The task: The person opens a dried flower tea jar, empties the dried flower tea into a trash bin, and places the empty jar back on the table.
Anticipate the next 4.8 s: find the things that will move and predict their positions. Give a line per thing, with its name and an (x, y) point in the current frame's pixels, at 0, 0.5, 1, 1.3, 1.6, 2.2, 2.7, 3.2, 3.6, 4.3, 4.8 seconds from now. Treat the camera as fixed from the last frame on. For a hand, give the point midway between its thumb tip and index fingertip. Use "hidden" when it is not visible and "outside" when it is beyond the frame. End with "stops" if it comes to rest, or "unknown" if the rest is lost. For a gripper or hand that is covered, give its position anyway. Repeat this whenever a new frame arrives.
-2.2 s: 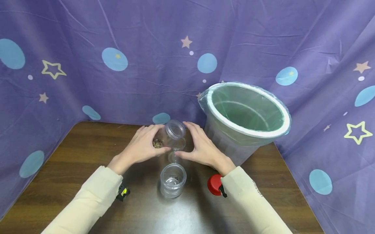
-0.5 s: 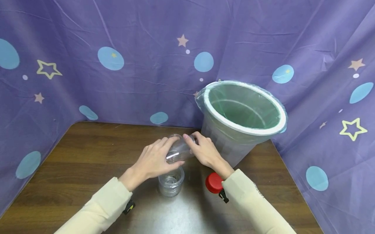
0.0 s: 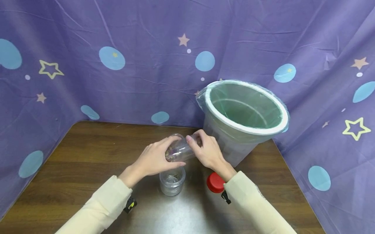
clear plastic jar of dried flower tea: (180, 150) (179, 151) (178, 152) (180, 154) (181, 155) (181, 155) (180, 159) (174, 164) (171, 168) (180, 159) (180, 151)
clear round jar lid: (196, 141) (193, 140) (194, 142) (196, 145) (198, 146) (197, 148) (196, 148) (195, 152) (194, 155) (196, 147) (196, 143)
left hand: (179, 151) (177, 151) (176, 155) (180, 156) (181, 156) (180, 157) (181, 160) (175, 164) (174, 165) (181, 157) (181, 152)
right hand: (185, 138) (184, 138) (187, 141) (190, 141) (193, 141) (193, 143) (193, 143) (191, 147) (189, 152) (188, 138) (188, 136)

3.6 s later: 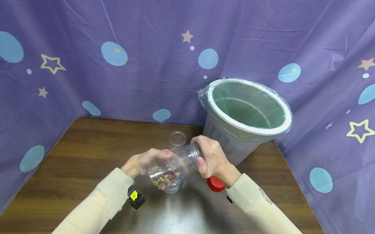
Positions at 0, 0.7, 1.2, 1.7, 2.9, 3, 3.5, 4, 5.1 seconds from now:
clear plastic jar of dried flower tea: (173, 166) (181, 157) (182, 149) (182, 149) (180, 147) (181, 146) (185, 146) stops
clear round jar lid: (196, 154) (197, 145) (197, 142) (196, 142) (198, 139) (197, 137) (201, 141) stops
left hand: (175, 164) (182, 156) (182, 151) stops
right hand: (191, 151) (190, 136) (190, 135) (189, 135) (191, 133) (189, 132) (194, 130) (196, 136) (193, 138)

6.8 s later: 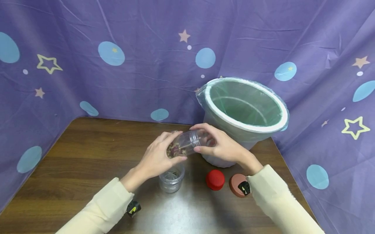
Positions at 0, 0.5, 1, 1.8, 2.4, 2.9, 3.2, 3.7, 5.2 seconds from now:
right hand: (189, 139) (189, 138) (197, 135) (191, 142) (197, 131) (195, 138) (190, 138) (190, 130) (189, 134)

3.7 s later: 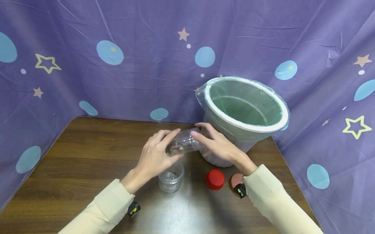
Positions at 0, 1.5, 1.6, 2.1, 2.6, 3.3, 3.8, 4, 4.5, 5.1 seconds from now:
clear round jar lid: (197, 138) (196, 137) (196, 137) (197, 134) (200, 135) (201, 144) (198, 151) (197, 154) (193, 162) (191, 167)
right hand: (189, 130) (188, 134) (188, 133) (191, 130) (196, 130) (195, 137) (192, 149) (190, 152) (186, 160) (185, 164)

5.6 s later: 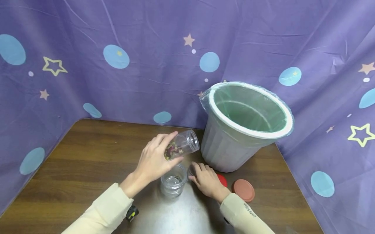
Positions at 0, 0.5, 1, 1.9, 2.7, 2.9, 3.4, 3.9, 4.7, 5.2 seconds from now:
clear plastic jar of dried flower tea: (181, 145) (181, 143) (180, 143) (180, 141) (178, 137) (178, 135) (176, 130) (179, 127) (189, 114) (191, 110)
left hand: (177, 146) (176, 144) (175, 143) (175, 142) (172, 138) (172, 136) (171, 131) (174, 127) (183, 115) (185, 112)
right hand: (187, 170) (187, 173) (187, 174) (189, 166) (191, 161) (191, 157) (196, 136) (210, 114) (240, 98) (260, 102)

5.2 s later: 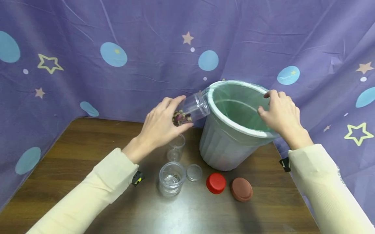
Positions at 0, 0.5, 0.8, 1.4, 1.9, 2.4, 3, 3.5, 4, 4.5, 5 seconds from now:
clear plastic jar of dried flower tea: (190, 110) (200, 106) (203, 104) (209, 99) (213, 95) (216, 94) (218, 97) stops
left hand: (185, 111) (193, 107) (197, 106) (201, 99) (205, 94) (205, 91) (208, 87) (210, 89) (211, 89) (210, 91) (208, 87)
right hand: (259, 101) (279, 109) (281, 114) (280, 118) stops

